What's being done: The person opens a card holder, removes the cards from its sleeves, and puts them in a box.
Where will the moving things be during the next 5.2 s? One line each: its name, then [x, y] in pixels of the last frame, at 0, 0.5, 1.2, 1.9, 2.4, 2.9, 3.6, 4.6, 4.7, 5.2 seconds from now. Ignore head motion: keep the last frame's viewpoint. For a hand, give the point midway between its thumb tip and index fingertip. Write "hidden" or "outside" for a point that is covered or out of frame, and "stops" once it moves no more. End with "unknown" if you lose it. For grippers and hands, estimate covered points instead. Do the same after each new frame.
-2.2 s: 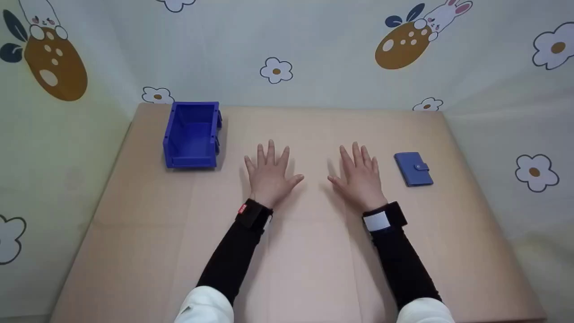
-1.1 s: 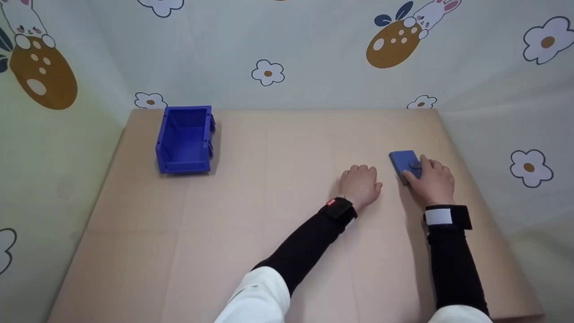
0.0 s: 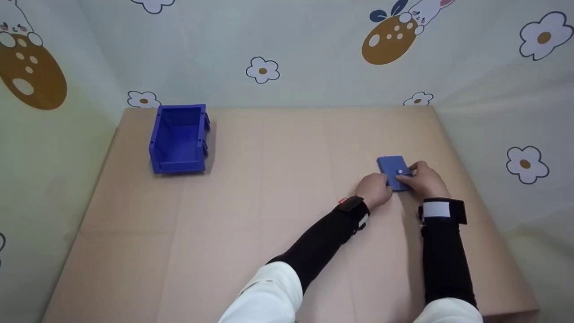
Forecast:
blue card holder: [395, 173] [383, 176] [347, 163] [300, 166] [293, 167] stops
left hand: [384, 190] [371, 179] [332, 163] [285, 166] [278, 171] stops
right hand: [401, 177] [392, 179] [356, 168] [311, 169] [303, 171] [303, 172] [307, 173] [297, 168] stops

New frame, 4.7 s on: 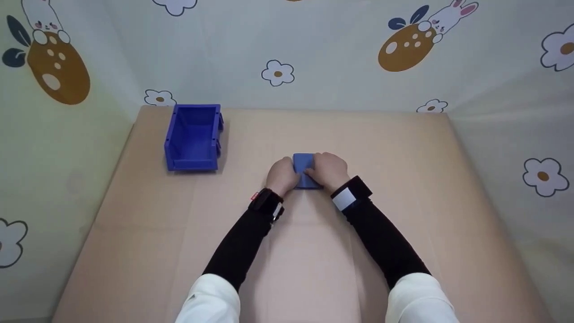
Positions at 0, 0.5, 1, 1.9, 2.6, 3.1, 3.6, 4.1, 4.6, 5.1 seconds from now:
left hand: [291, 175] [291, 176] [292, 177] [292, 176] [292, 175] [291, 175] [291, 174] [301, 168] [319, 187] [317, 182]
right hand: [307, 171] [309, 172] [311, 173] [330, 167] [334, 174] stops

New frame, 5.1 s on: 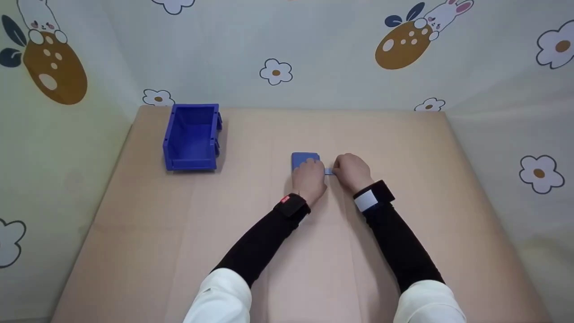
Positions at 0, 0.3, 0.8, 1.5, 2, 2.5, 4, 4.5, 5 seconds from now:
blue card holder: [305, 168] [305, 168] [306, 167] [303, 171] [297, 170] stops
left hand: [317, 179] [316, 179] [313, 176] [277, 174] [262, 175] [259, 179] stops
right hand: [332, 173] [332, 173] [331, 173] [332, 173] [332, 173] [332, 172] [332, 173] [323, 169] [311, 169]

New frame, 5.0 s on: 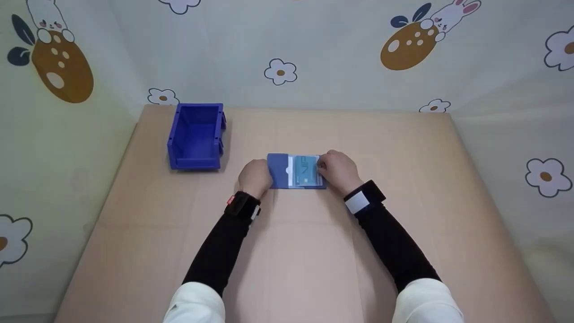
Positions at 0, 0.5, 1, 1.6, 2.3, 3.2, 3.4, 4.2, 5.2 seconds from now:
left hand: [261, 178] [261, 177] [261, 178] [278, 171] [288, 175] [289, 177] [288, 177] [285, 176] [278, 173]

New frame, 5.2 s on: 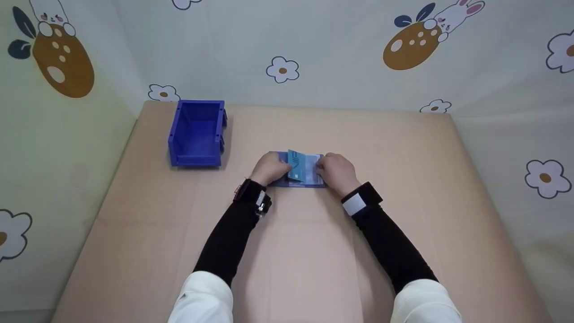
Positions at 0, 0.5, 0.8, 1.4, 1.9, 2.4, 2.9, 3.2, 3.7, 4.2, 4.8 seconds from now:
teal VIP card: [297, 165] [290, 157] [286, 154] [250, 132] [202, 120] [200, 131] [203, 142] stops
left hand: [279, 171] [271, 164] [267, 162] [233, 141] [186, 131] [181, 140] [182, 142] [184, 140] [203, 137] [242, 143] [273, 163]

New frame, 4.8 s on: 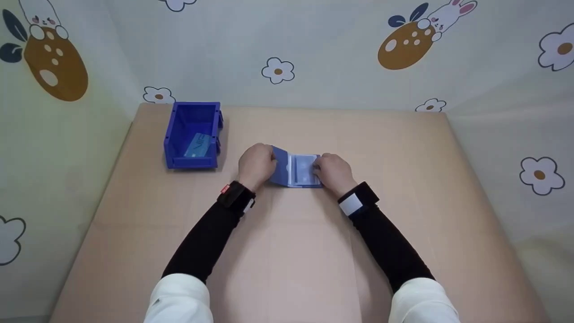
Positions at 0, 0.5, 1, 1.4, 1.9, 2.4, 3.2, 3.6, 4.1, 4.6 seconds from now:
left hand: [269, 164] [265, 174] [265, 175] [266, 174] [266, 174] [266, 174] [266, 174] [266, 173] [266, 173] [286, 180]
right hand: [311, 173] [310, 173] [310, 172] [311, 170] [310, 167] [309, 169] [303, 172] [297, 172] stops

